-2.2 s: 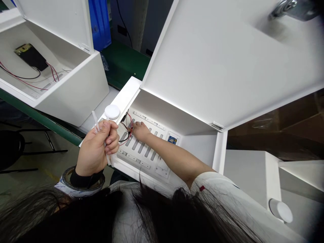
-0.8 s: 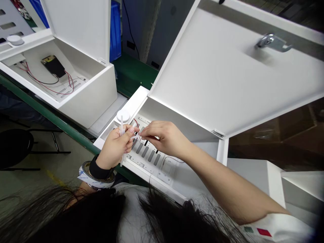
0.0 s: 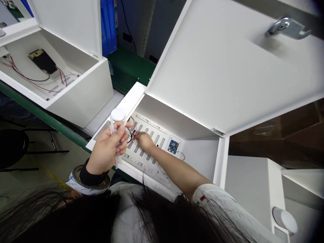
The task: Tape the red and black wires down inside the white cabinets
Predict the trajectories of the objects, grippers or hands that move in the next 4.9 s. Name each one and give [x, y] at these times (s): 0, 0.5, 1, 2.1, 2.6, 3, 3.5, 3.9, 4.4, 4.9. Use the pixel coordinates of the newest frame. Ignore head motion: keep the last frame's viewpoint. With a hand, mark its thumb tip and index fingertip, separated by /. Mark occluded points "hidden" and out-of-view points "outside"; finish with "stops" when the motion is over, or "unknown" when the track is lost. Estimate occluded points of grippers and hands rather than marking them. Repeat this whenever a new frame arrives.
bunch of thin white tape strips: [114, 136] [115, 136] [115, 136] [122, 139] [115, 137] [115, 136] [115, 135] [115, 135] [116, 135] [118, 138]
left hand: [126, 124]/[132, 127] [127, 125]/[132, 127] [126, 125]/[132, 127] [138, 133]/[133, 141] [123, 122]/[131, 126] [125, 122]/[131, 127] [125, 122]/[132, 127] [126, 123]/[132, 128] [126, 124]/[132, 128] [130, 128]/[134, 132]

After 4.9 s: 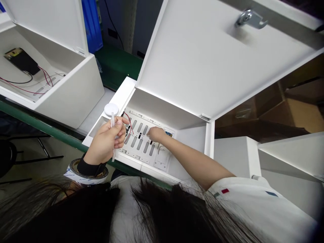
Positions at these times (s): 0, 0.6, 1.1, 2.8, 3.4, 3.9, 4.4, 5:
bunch of thin white tape strips: [113, 130] [133, 135] [123, 128] [112, 137] [110, 137] [99, 136] [104, 137] [106, 136]
left hand: [124, 119]/[128, 123] [147, 133]/[144, 139] [133, 123]/[135, 129] [121, 120]/[123, 122] [106, 115]/[111, 119] [95, 119]/[97, 120] [106, 121]/[109, 123] [108, 119]/[112, 122]
right hand: [149, 135]/[148, 134] [139, 129]/[136, 125] [143, 127]/[144, 126] [147, 142]/[149, 141] [121, 161]/[130, 151] [157, 136]/[155, 135] [155, 141]/[152, 140] [157, 143]/[156, 144]

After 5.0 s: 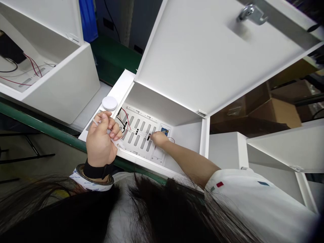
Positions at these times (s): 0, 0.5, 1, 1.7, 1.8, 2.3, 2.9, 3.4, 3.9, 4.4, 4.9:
right hand: [155, 138]/[153, 139] [155, 137]/[150, 136] [151, 138]/[153, 139] [151, 136]/[146, 135] [152, 138]/[148, 135] [156, 138]/[150, 136] [153, 137]/[156, 137] [156, 141]/[155, 142] [157, 140]/[156, 138] [158, 142]/[154, 138] [158, 139]/[148, 135]

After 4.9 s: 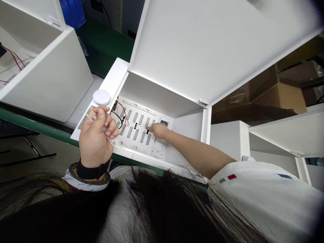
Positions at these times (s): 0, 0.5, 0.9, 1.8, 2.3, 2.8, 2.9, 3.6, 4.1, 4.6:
bunch of thin white tape strips: [100, 126] [101, 127] [101, 128] [101, 126] [102, 126] [105, 130] [108, 131] [103, 124] [96, 126] [96, 124]
left hand: [104, 108]/[108, 111] [106, 108]/[109, 110] [106, 108]/[108, 110] [107, 110]/[109, 111] [108, 109]/[110, 111] [110, 114]/[112, 109] [112, 114]/[114, 109] [106, 109]/[101, 103] [103, 111]/[100, 107] [105, 111]/[103, 105]
right hand: [157, 133]/[147, 129] [158, 134]/[148, 130] [159, 135]/[152, 131] [157, 134]/[156, 131] [158, 133]/[146, 128] [158, 130]/[152, 127] [149, 121]/[146, 120] [136, 138]/[137, 131] [150, 131]/[148, 131] [153, 134]/[151, 135]

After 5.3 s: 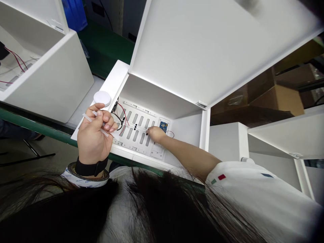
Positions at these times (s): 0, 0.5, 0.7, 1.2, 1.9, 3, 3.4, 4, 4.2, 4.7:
bunch of thin white tape strips: [97, 125] [97, 125] [96, 126] [97, 126] [104, 124] [222, 114] [200, 97] hidden hidden hidden
left hand: [105, 112]/[104, 106] [105, 112]/[103, 106] [104, 111]/[103, 107] [105, 113]/[104, 107] [82, 102]/[109, 109] [224, 133]/[216, 111] [135, 134]/[125, 116] [131, 130]/[122, 119] [135, 131]/[124, 120] [118, 143]/[118, 131]
right hand: [152, 134]/[149, 135] [150, 134]/[155, 135] [153, 136]/[158, 137] [152, 135]/[152, 132] [161, 115]/[152, 108] [227, 126]/[212, 117] [202, 101]/[199, 102] [212, 84]/[210, 83] [241, 95]/[236, 91] [200, 162]/[208, 146]

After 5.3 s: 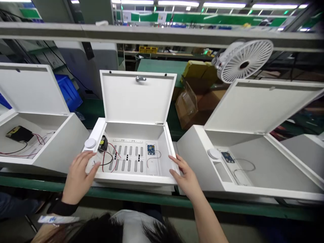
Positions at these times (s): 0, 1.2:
left hand: [98, 163]/[97, 154] [161, 188]/[140, 178]
right hand: [173, 170]/[170, 156] [154, 100]/[153, 101]

